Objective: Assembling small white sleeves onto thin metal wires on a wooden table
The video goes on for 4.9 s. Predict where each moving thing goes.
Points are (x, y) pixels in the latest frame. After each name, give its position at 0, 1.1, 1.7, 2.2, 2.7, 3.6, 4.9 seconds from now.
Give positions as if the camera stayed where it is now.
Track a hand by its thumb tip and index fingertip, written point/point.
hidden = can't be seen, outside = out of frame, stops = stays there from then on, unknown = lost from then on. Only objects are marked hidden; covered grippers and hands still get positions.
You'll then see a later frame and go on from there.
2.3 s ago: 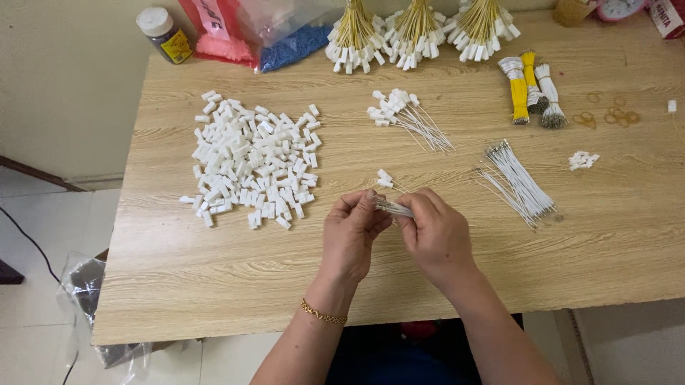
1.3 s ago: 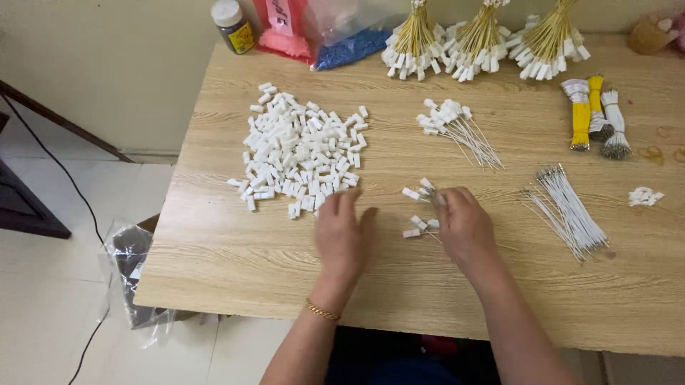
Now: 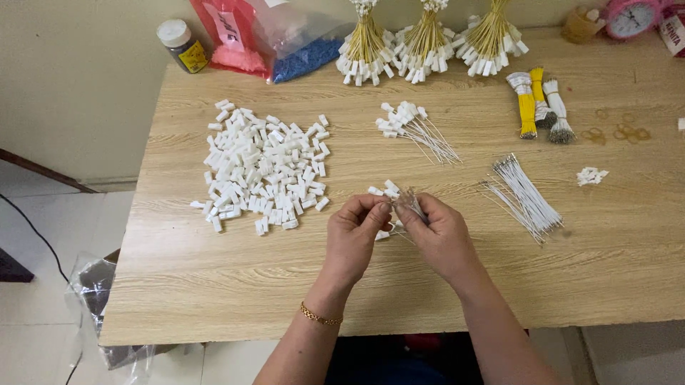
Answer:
left hand: (385, 205)/(387, 203) (376, 208)/(371, 190) (385, 207)/(382, 193) (392, 206)/(387, 195) (320, 211)/(320, 208) (398, 208)/(400, 200) (381, 202)/(383, 192)
right hand: (399, 204)/(399, 213) (401, 218)/(405, 216) (396, 219)/(400, 216) (401, 214)/(404, 213) (413, 201)/(413, 208) (411, 204)/(409, 215) (413, 209)/(415, 212)

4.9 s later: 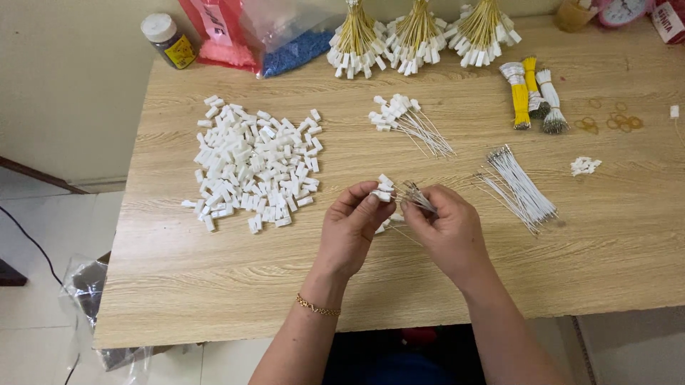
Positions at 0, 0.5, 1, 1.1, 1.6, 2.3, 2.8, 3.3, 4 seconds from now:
bundle of thin white wires: (421, 199) (414, 203) (409, 200) (407, 200) (411, 187) (410, 197) (408, 200) (417, 197) (407, 203)
left hand: (375, 197)/(377, 187) (378, 198)/(380, 182) (380, 199)/(381, 184) (382, 198)/(381, 185) (328, 193)/(326, 178) (366, 200)/(370, 185) (383, 198)/(386, 198) (376, 197)/(378, 191) (361, 196)/(366, 180)
right hand: (407, 203)/(409, 206) (402, 210)/(408, 204) (398, 203)/(403, 204) (399, 203)/(404, 207) (406, 190)/(409, 201) (399, 203)/(401, 212) (394, 203)/(395, 211) (398, 202)/(399, 202) (394, 210)/(396, 206)

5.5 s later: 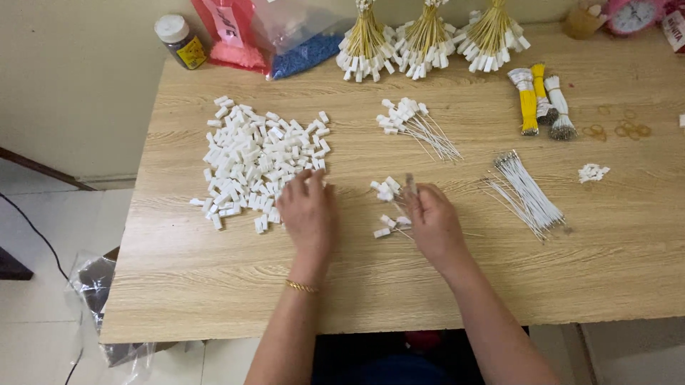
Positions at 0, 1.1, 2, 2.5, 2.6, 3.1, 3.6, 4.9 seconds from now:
bundle of thin white wires: (411, 189) (411, 203) (422, 203) (415, 206) stops
left hand: (327, 187)/(322, 171) (389, 198)/(391, 191) (378, 196)/(379, 189) (377, 198)/(380, 191) (376, 198)/(381, 190) (372, 199)/(378, 186) (378, 203)/(379, 187) (381, 202)/(383, 187)
right hand: (408, 192)/(406, 199) (403, 206)/(401, 205) (407, 202)/(408, 204) (402, 209)/(402, 209) stops

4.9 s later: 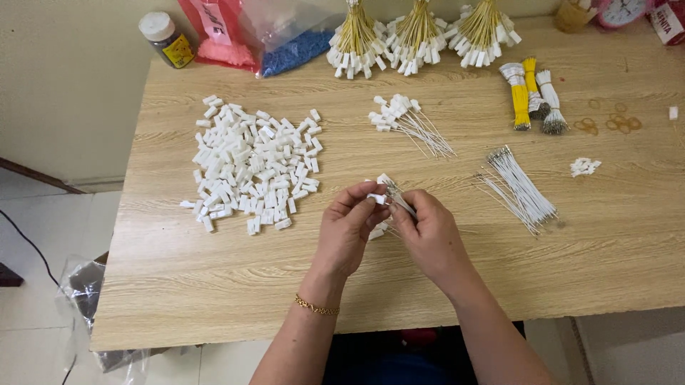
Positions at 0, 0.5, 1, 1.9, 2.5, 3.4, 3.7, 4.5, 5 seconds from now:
bundle of thin white wires: (402, 202) (399, 206) (405, 183) (414, 198) (414, 200) (413, 205) (410, 202) (401, 199) (401, 198)
small white sleeve: hidden hidden hidden hidden (357, 169) (381, 192) (379, 190) (370, 192) hidden
left hand: (373, 200)/(374, 185) (380, 206)/(383, 194) (319, 164)/(313, 155) (353, 188)/(347, 174) (362, 177)/(361, 169) (371, 190)/(370, 182) (373, 192)/(370, 175) (375, 195)/(374, 185) (327, 191)/(323, 185)
right hand: (395, 206)/(397, 206) (397, 210)/(400, 210) (404, 193)/(404, 200) (399, 199)/(398, 200) stops

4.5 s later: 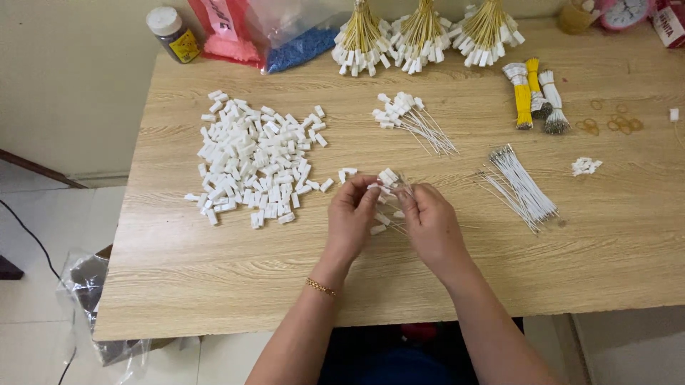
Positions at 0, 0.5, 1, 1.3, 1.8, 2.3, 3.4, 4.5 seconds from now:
bundle of thin white wires: (405, 194) (404, 193) (399, 192) (399, 193) (412, 196) (419, 200) (427, 198) (424, 198)
small white sleeve: (326, 184) hidden hidden hidden (381, 188) (378, 188) (386, 196) (388, 200)
left hand: (378, 190)/(377, 180) (330, 186)/(327, 180) (376, 193)/(384, 181) (387, 194)/(388, 191) (380, 193)/(386, 180) (368, 181)/(374, 175) (384, 201)/(386, 187) (383, 198)/(390, 191)

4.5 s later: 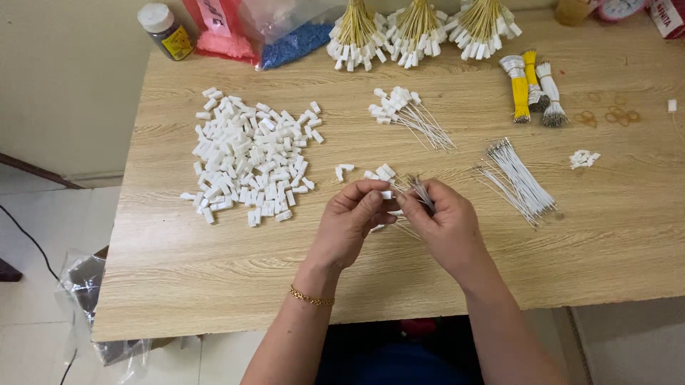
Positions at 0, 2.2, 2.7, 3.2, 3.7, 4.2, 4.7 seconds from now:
bundle of thin white wires: (422, 192) (483, 329) (453, 280) (429, 241) (410, 209) (412, 212) (402, 213)
dark-framed eyeglasses: hidden (420, 273) (546, 227) (645, 192) stops
small white sleeve: (347, 167) (347, 167) (347, 167) (357, 179) (371, 195) stops
left hand: (380, 193)/(388, 186) (349, 254)/(366, 242) (325, 198)/(326, 184) (350, 174)/(349, 169) (369, 201)/(365, 175) (371, 200)/(372, 189) (378, 204)/(369, 196)
right hand: (403, 196)/(406, 204) (456, 323)/(448, 283) unknown

